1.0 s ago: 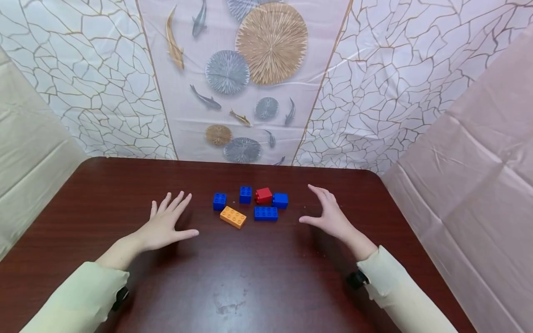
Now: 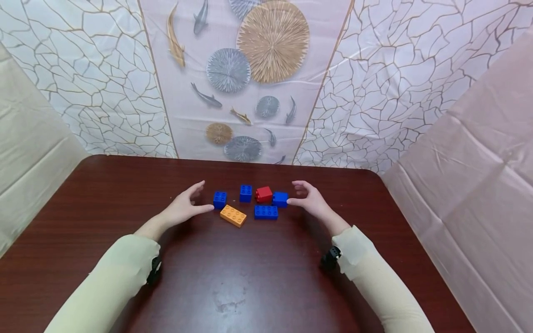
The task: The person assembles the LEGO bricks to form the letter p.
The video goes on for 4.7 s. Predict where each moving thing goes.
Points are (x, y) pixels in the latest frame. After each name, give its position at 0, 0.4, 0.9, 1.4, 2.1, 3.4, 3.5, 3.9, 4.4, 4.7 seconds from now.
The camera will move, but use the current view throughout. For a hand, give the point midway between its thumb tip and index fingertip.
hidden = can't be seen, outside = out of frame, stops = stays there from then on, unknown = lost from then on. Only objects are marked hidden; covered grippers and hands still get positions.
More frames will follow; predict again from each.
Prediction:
blue square LEGO brick: (220, 200) (220, 200) (220, 200) (220, 199) (220, 199) (211, 206) (212, 208) (220, 215) (234, 224) (242, 231)
left hand: (215, 192) (220, 192) (227, 195) (227, 198) (225, 199) (218, 204) (219, 205) (228, 212) (241, 221) (248, 229)
right hand: (295, 190) (290, 191) (289, 191) (284, 196) (285, 198) (296, 195) stops

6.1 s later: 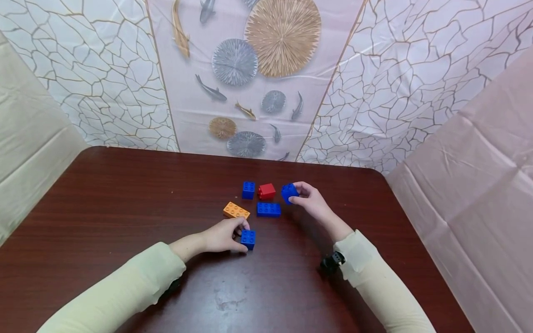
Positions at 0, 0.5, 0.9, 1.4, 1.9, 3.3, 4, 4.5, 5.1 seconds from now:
blue square LEGO brick: (289, 193) (288, 197) (281, 200) (272, 208) (261, 216) (253, 231) stops
right hand: (295, 192) (294, 197) (287, 199) (276, 208) (267, 214) (259, 229) (255, 228) stops

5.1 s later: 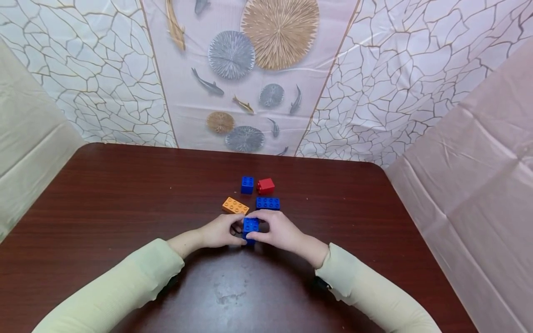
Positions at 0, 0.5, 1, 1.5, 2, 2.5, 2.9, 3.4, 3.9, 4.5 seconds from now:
right hand: (252, 226) (252, 224) (252, 224) (257, 226) (259, 227) (258, 227) (264, 223) (276, 199) (276, 200) (275, 204)

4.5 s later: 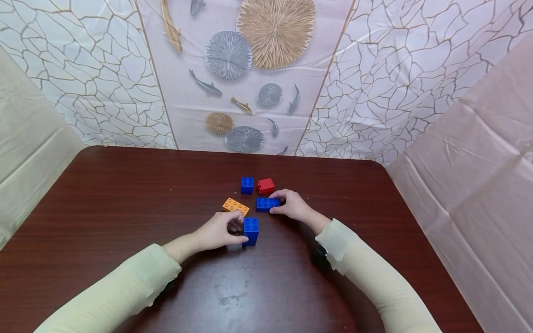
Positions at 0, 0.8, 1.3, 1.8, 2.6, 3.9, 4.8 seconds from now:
long blue LEGO brick: (268, 204) (276, 200) (273, 200) (266, 206) (259, 218) (258, 221) (257, 222)
right hand: (274, 204) (280, 199) (276, 198) (269, 203) (263, 216) (259, 220) (257, 222)

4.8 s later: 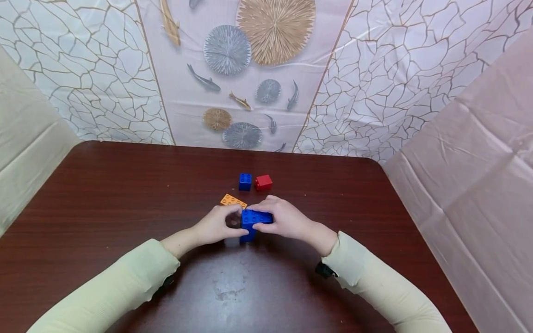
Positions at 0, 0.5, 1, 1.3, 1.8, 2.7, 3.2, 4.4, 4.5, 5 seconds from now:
right hand: (255, 218) (253, 218) (251, 217) (252, 218) (260, 219) (267, 221) (269, 222) (269, 181) stops

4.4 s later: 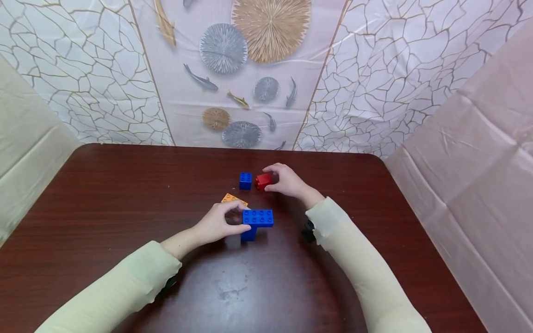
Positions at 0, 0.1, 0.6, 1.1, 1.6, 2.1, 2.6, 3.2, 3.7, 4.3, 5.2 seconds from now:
red square LEGO brick: (263, 180) (263, 180) (264, 182) (268, 183) (272, 181) (274, 181) (276, 178) (266, 189) (255, 204) (253, 208) (254, 209)
right hand: (269, 179) (268, 179) (267, 183) (272, 183) (276, 180) (279, 182) (280, 178) (270, 189) (260, 204) (258, 209) (256, 208)

